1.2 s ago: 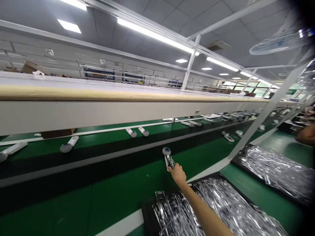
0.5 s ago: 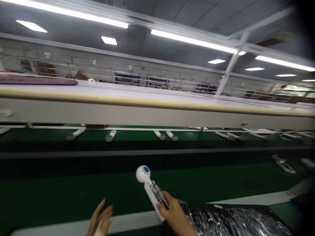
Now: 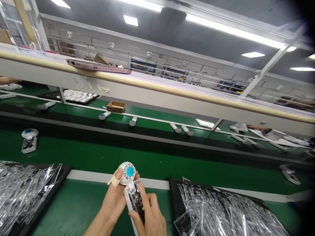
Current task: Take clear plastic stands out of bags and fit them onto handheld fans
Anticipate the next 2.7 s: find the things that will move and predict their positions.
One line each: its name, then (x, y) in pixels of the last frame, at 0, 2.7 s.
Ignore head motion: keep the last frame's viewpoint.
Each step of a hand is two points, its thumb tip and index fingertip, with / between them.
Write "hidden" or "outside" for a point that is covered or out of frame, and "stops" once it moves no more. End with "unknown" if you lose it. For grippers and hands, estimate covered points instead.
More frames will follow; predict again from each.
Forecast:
white handheld fan: (132, 190) (132, 153)
left hand: (122, 168)/(127, 169) (120, 202)/(119, 200)
right hand: (133, 210)/(141, 184) (122, 213)/(125, 201)

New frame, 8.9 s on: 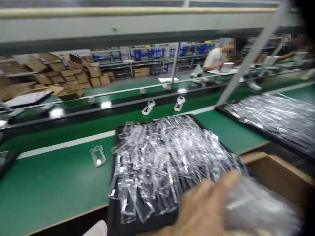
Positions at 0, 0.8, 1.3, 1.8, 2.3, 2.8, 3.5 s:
bagged bundle of clear stands: (258, 206) (44, 169) (37, 169) outside outside outside outside
left hand: outside/(232, 181) (43, 164)/(51, 157) (44, 162)/(47, 161) (2, 153)/(5, 160) outside outside outside
right hand: (178, 204)/(180, 193) (65, 155)/(68, 152) (64, 149)/(66, 151) (38, 155)/(30, 158) (31, 143)/(24, 148) (13, 136)/(9, 135) outside

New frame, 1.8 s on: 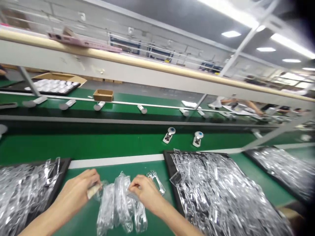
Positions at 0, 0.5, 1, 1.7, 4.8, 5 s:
bagged bundle of clear stands: (121, 205) (115, 205) (108, 208) (101, 204) (123, 201) (125, 201)
left hand: (99, 181)/(98, 187) (98, 182)/(100, 189) (104, 179)/(95, 186) (96, 173)/(94, 179) (91, 231)/(89, 213) (95, 219)/(101, 212)
right hand: (133, 189)/(129, 192) (136, 178)/(132, 184) (131, 173)/(126, 170) (128, 166)/(122, 166) (151, 162)/(151, 164) (136, 179)/(129, 176)

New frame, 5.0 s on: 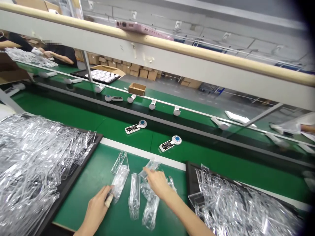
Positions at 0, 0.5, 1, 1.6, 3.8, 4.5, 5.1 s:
white handheld fan: (136, 127) (136, 127) (136, 127) (136, 127) (90, 109) (114, 128) (149, 156)
bagged bundle of clear stands: (137, 193) (135, 191) (131, 185) (128, 192) hidden hidden (136, 181)
left hand: (110, 193)/(114, 190) (115, 171)/(114, 174) (110, 171)/(108, 169) (97, 181)/(94, 165) (91, 114)/(94, 110) unknown
right hand: (151, 178)/(144, 171) (154, 171)/(151, 178) (138, 181)/(136, 174) (145, 166)/(150, 174) unknown

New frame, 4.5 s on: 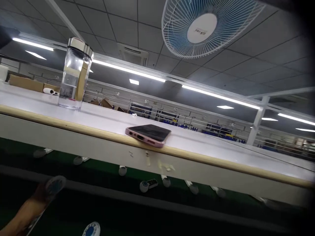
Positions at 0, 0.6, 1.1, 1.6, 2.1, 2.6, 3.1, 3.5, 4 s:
white handheld fan: (91, 230) (91, 230) (91, 230) (91, 230) (91, 230) outside outside outside outside

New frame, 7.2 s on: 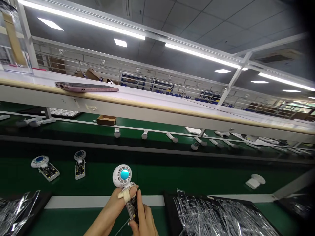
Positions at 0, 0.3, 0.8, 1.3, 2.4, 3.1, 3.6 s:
white handheld fan: (128, 191) (127, 200) (119, 171) (59, 169) stops
clear plastic stand: (133, 206) (133, 212) (123, 182) hidden hidden hidden hidden
left hand: (135, 184)/(136, 184) (128, 193)/(127, 187) (117, 168)/(117, 170) (99, 216)/(100, 212) outside (53, 230)/outside outside/(101, 235)

